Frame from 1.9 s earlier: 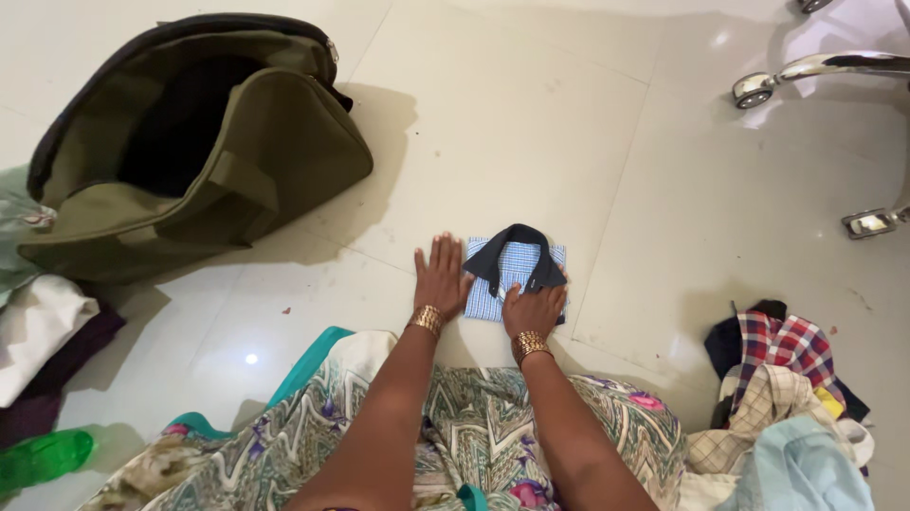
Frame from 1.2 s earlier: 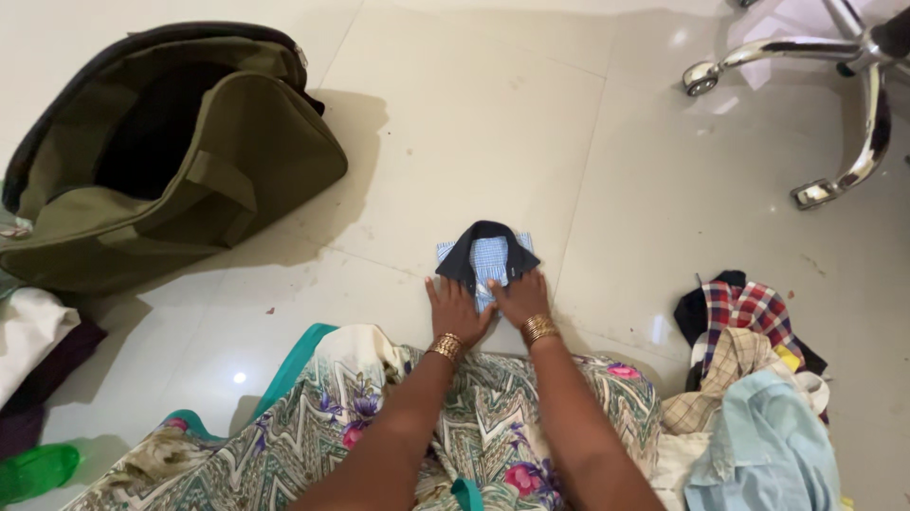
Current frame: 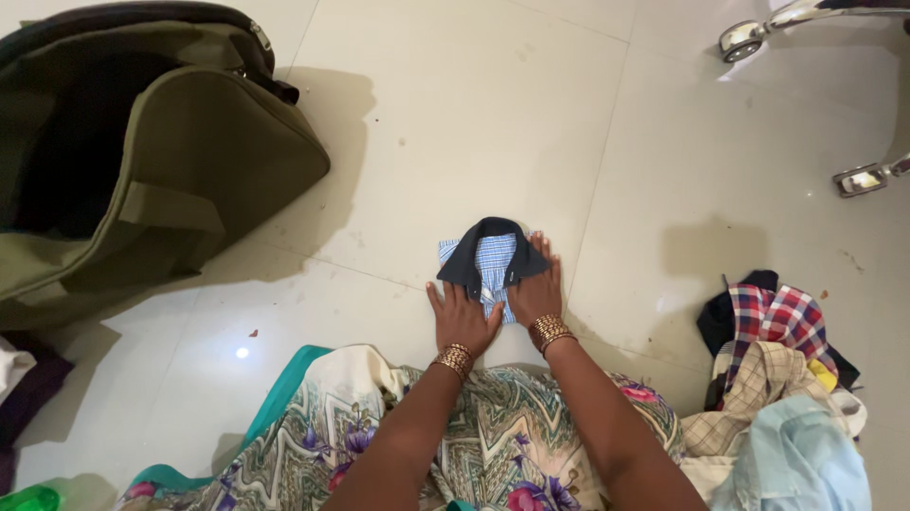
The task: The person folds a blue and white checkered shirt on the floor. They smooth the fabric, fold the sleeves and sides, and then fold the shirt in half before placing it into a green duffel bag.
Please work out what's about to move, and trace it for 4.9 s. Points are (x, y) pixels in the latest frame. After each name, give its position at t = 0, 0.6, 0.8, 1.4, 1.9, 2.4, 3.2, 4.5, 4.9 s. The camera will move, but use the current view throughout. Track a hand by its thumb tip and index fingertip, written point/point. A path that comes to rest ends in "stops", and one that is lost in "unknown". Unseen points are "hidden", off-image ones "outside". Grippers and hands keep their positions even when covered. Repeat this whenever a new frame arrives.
right hand: (512, 270)/(529, 236) (534, 267)/(556, 229) (527, 271)/(548, 232) (518, 267)/(535, 229) (559, 250)/(578, 227) (510, 263)/(528, 230) (460, 299)/(476, 261) (513, 244)/(514, 243) (511, 238)/(515, 242)

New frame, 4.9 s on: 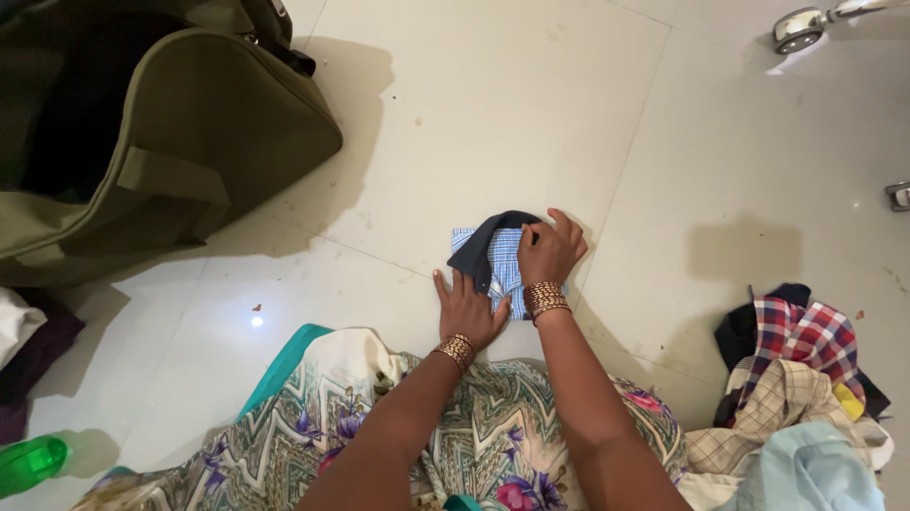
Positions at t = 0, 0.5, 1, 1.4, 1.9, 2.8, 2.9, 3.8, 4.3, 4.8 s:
right hand: (526, 228)/(530, 233) (521, 231)/(523, 233) (551, 219)/(553, 219) (529, 231)/(529, 229) (526, 229)/(527, 230) (534, 229)/(536, 227) (545, 222)/(547, 220) (513, 238)/(503, 242) (582, 225)/(576, 215) (513, 338)/(530, 297)

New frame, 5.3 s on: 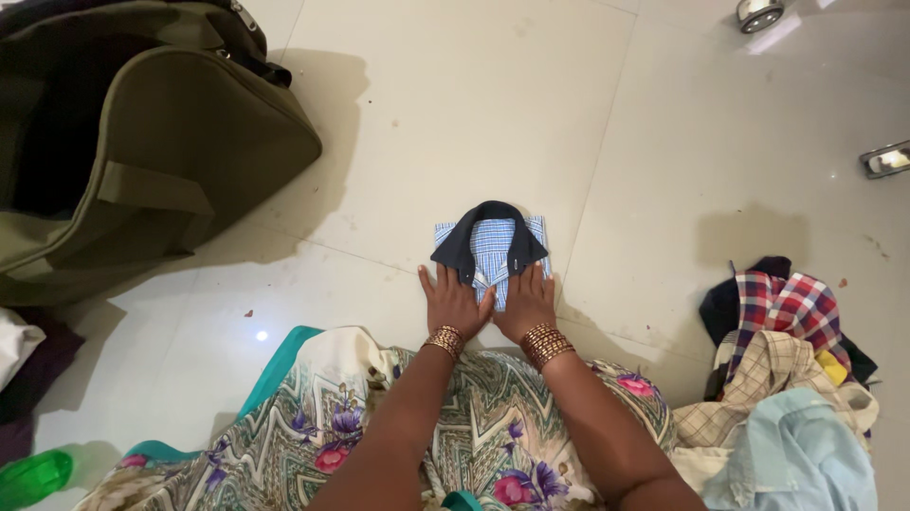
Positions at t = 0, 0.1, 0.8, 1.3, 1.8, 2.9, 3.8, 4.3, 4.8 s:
left hand: (492, 289)/(460, 295) (492, 290)/(461, 294) (494, 287)/(463, 291) (493, 287)/(463, 290) (493, 286)/(461, 292) (492, 285)/(460, 295) (487, 287)/(450, 264) (489, 271)/(448, 231) (435, 233)/(411, 218)
right hand: (493, 317)/(519, 271) (489, 313)/(520, 263) (516, 285)/(530, 245) (512, 258)/(524, 223) (518, 250)/(535, 215) (526, 257)/(532, 246) (495, 305)/(484, 266) (498, 304)/(488, 267) (500, 279)/(492, 254)

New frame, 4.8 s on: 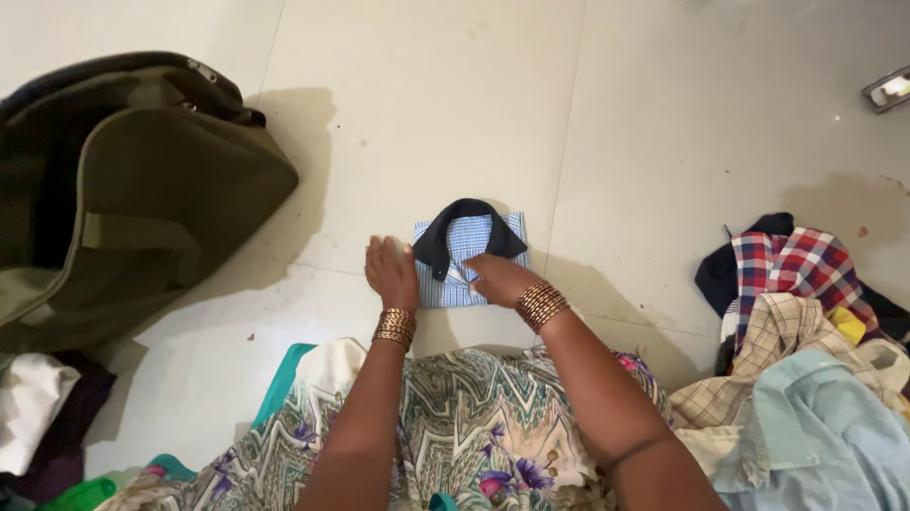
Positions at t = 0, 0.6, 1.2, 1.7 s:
blue and white checkered shirt with dark collar: (469, 254) (482, 293) (470, 299) (470, 299)
olive green duffel bag: (117, 199) (117, 199) (91, 233) (106, 241)
left hand: (409, 248)/(387, 237) (428, 264)/(411, 251) (115, 252)/(99, 250) (150, 259)/(135, 248)
right hand: (474, 285)/(466, 262) (514, 267)/(512, 256) (532, 281)/(526, 276) (517, 302)/(511, 297)

